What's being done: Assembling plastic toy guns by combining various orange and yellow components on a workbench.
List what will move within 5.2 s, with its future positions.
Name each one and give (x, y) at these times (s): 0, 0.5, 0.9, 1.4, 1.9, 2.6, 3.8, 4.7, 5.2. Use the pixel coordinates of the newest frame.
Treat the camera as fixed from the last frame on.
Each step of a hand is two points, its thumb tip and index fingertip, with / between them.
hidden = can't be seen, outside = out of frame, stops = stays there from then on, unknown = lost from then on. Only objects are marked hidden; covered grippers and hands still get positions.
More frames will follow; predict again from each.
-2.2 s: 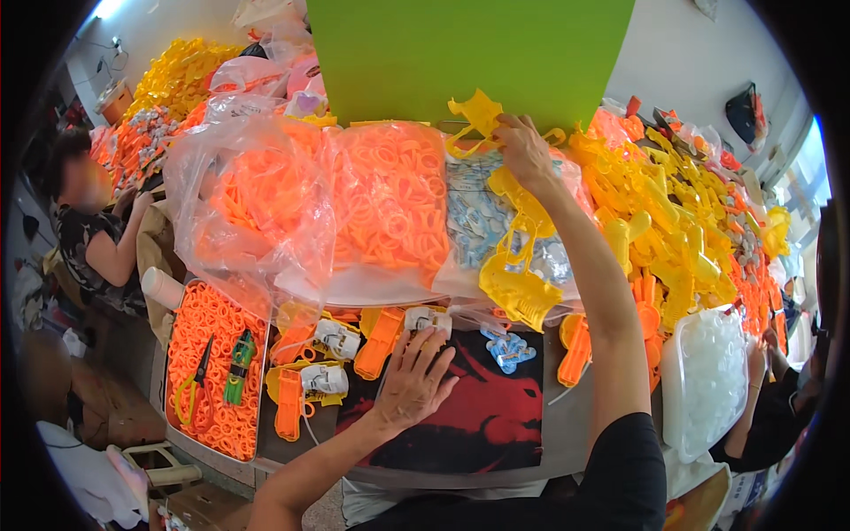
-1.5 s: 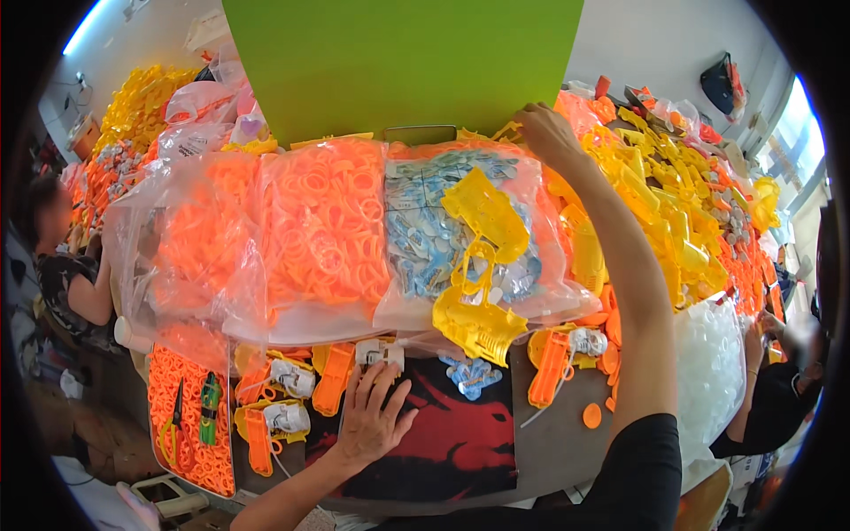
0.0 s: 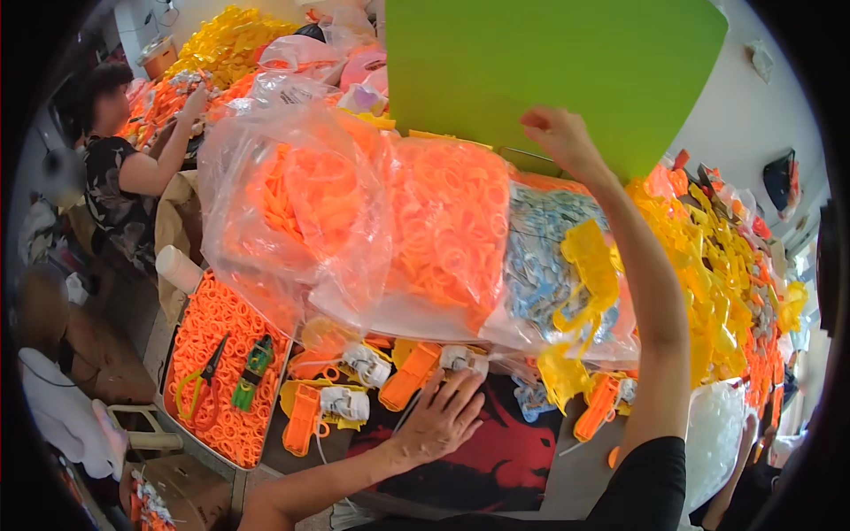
yellow gun shell half: (445, 138) (434, 127) (527, 166) (500, 439) (426, 452) (430, 417) (432, 430) outside outside
white motor unit with tube: hidden hidden hidden hidden hidden (257, 398) (228, 447) outside outside
orange battery box grip: hidden hidden hidden hidden hidden hidden (267, 457) (352, 520) outside
left hand: (478, 426)/(479, 398) (483, 423)/(483, 395) (479, 427)/(480, 403) (495, 506)/(467, 437) (406, 432)/(403, 416) (274, 417)/(262, 399) (229, 461)/(221, 445) outside (453, 500)/(447, 483)
right hand: (526, 134)/(527, 123) (448, 125)/(452, 124) (544, 209)/(528, 189) (490, 472)/(483, 457) (445, 468)/(446, 447) (474, 436)/(479, 422) (469, 444)/(468, 435) outside outside

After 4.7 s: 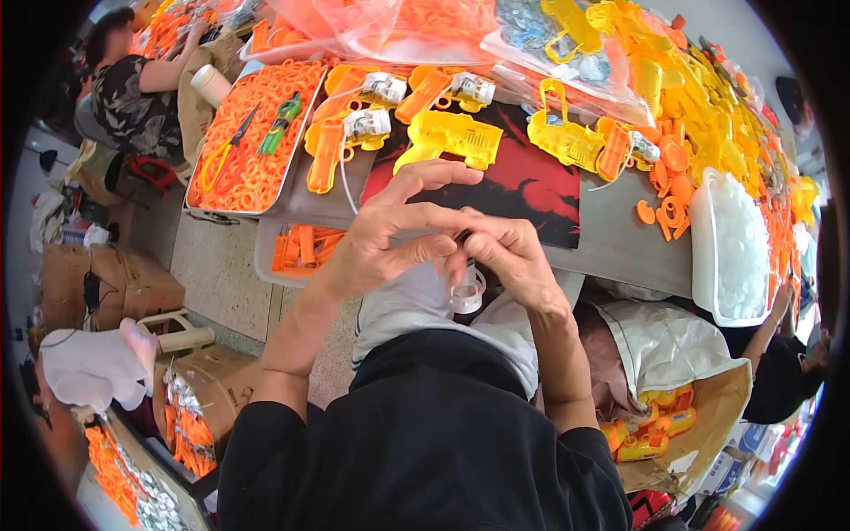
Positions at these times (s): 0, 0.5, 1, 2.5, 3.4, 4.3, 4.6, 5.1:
yellow gun shell half: (449, 138) (449, 138) (469, 142) (477, 132) stops
white motor unit with tube: (465, 289) (519, 261) (511, 216) (482, 198) hidden hidden hidden (482, 169)
orange battery box grip: (370, 240) (476, 235) (588, 202) (560, 199) (561, 167) (538, 131) (530, 139) (551, 151)
left hand: (456, 262)/(472, 225) (477, 153)/(466, 133) (457, 147)/(455, 120) (471, 161)/(464, 154) (508, 179)/(495, 167) (496, 172)/(491, 135) (487, 162)/(488, 138) (468, 156)/(458, 138)
right hand: (461, 236)/(442, 260) (529, 213)/(529, 210) (499, 173)/(499, 175) (565, 193)/(574, 169) (593, 157)/(595, 168) (561, 118)/(569, 133) (557, 123)/(566, 139) (577, 141)/(580, 153)

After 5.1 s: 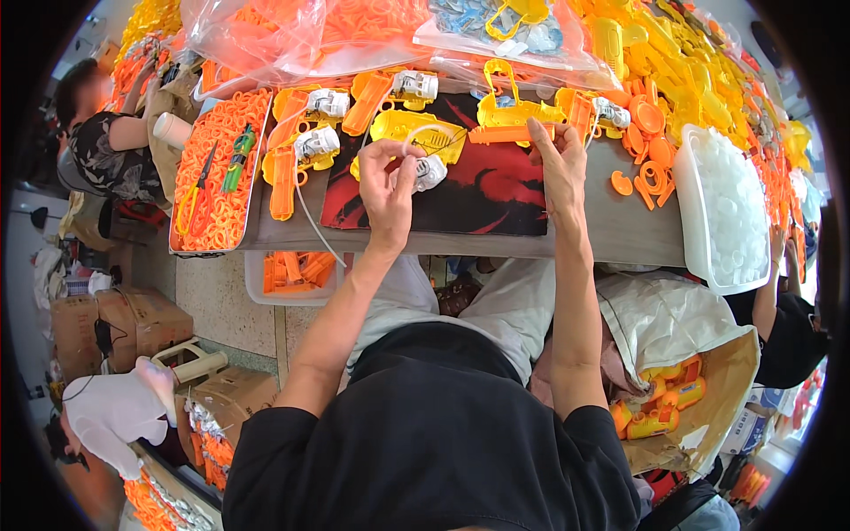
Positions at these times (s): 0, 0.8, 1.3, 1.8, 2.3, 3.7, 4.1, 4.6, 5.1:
white motor unit with tube: (426, 171) (434, 182) (457, 178) (437, 179) (449, 156) (450, 161) (448, 160) (444, 163) (458, 168)
orange battery box grip: (505, 134) (416, 188) (428, 204) (409, 145) (401, 156) (404, 162) (410, 154) (413, 153) (418, 151)
left hand: (411, 160)/(398, 144) (402, 167)/(387, 138) (460, 226)/(412, 165) (395, 163)/(406, 137) (409, 171)/(401, 153) (410, 174)/(402, 158) (415, 169)/(405, 150) (418, 174)/(409, 155) (432, 152)/(427, 138)
right hand: (529, 120)/(537, 130) (451, 202)/(439, 183) (451, 191)/(473, 173) (443, 180)/(471, 177) (460, 141)/(477, 131) (453, 138)/(445, 134) (449, 135)/(448, 135) (444, 141)/(448, 141) (460, 177)/(448, 151)

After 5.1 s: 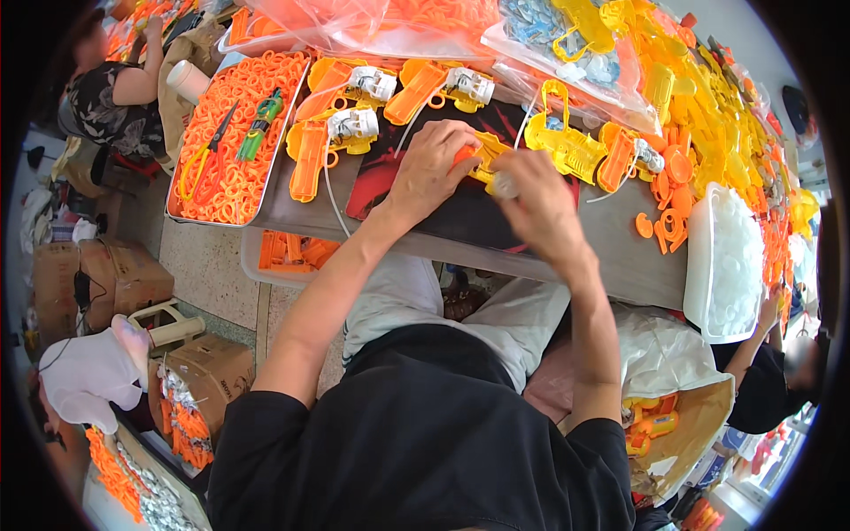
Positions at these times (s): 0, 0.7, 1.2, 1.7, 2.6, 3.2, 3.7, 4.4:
yellow gun shell half: (483, 154) (501, 174) (501, 174) (501, 174) (495, 167) (506, 166) (504, 163) (497, 165)
white motor unit with tube: (505, 183) (512, 153) (471, 141) (483, 136) (489, 138) (494, 139) (498, 138) (502, 147)
orange battery box grip: (464, 155) (468, 157) (434, 168) (430, 184) (430, 187) (431, 177) (428, 176) (417, 178)
left hand: (478, 160)/(476, 144) (486, 157)/(501, 122) (472, 156)/(486, 126) (477, 155)/(488, 120) (481, 156)/(491, 119) (479, 150)/(501, 122) (475, 141)/(500, 121) (478, 154)/(501, 135)
right hand: (504, 192)/(499, 165) (529, 135)/(528, 139) (509, 162)/(503, 144) (502, 202)/(501, 198) (490, 188)/(514, 134) (485, 184)/(524, 119) (481, 181)/(522, 117) (477, 178)/(525, 119)

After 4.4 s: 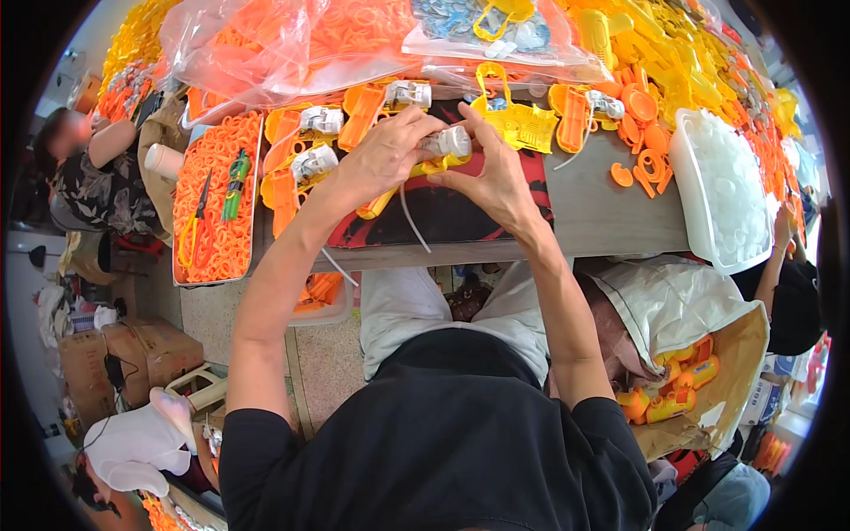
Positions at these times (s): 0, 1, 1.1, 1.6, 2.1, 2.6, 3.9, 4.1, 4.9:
yellow gun shell half: (438, 162) (395, 167) (396, 166) (406, 167) hidden hidden (422, 166) (430, 165) (430, 160)
white motor unit with tube: (448, 143) (424, 164) (425, 166) (441, 169) hidden hidden (445, 160) (450, 158) (456, 155)
orange battery box grip: (379, 196) hidden hidden hidden hidden hidden (394, 173) (401, 200) (416, 207)
yellow shell with loop handle: (515, 123) (515, 123) (515, 123) (515, 123) (522, 132) (615, 162) (597, 169) stops
small orange ring trigger: hidden hidden hidden hidden hidden hidden (488, 190) (490, 183) (408, 189)
left hand: (429, 157)/(444, 133) (425, 185)/(423, 174) (425, 190)/(424, 177) (419, 194)/(429, 168) unknown
right hand: (432, 179)/(462, 110) (443, 183)/(435, 155) (441, 183)/(434, 156) (442, 185)/(448, 155) (532, 172)/(527, 162) (557, 136)/(548, 124) (502, 192)/(504, 183) (494, 209)/(488, 191) (449, 215)/(432, 191)

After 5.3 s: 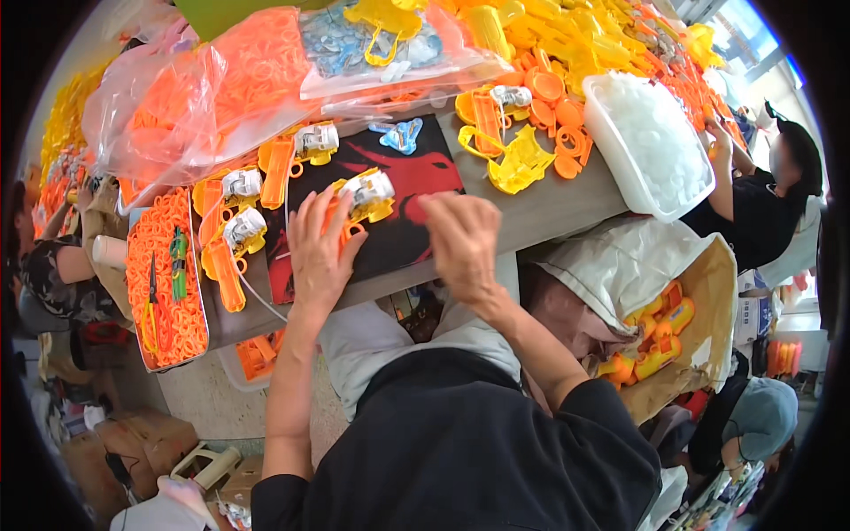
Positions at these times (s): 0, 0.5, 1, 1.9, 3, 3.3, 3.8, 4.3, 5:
yellow gun shell half: (353, 202) (301, 220) stops
white motor unit with tube: (368, 189) (327, 211) stops
orange battery box grip: (333, 223) (283, 243) stops
yellow shell with loop handle: (518, 162) (535, 150) (538, 149) hidden hidden hidden hidden hidden hidden
yellow gun shell half: hidden hidden hidden (547, 7) (394, 210) (392, 193) (388, 198) (398, 195) (385, 202)
white motor unit with orange grip: hidden hidden hidden hidden hidden (222, 360) (237, 343) (236, 352) (234, 369)
left hand: (358, 232)/(339, 190) (437, 140)/(441, 125) (458, 103)/(455, 90) (437, 194)/(444, 166) (387, 209)/(361, 189) (350, 322)/(338, 312) (248, 335)/(240, 329) (253, 308)/(243, 309) (231, 363)/(222, 356)
right hand: (432, 226)/(427, 199) (522, 185)/(527, 175) (523, 187)/(528, 178) (544, 21)/(546, 18) (420, 204)/(411, 176) (405, 192)/(397, 166) (406, 193)/(401, 166) (409, 193)/(405, 172) (406, 197)/(399, 181)

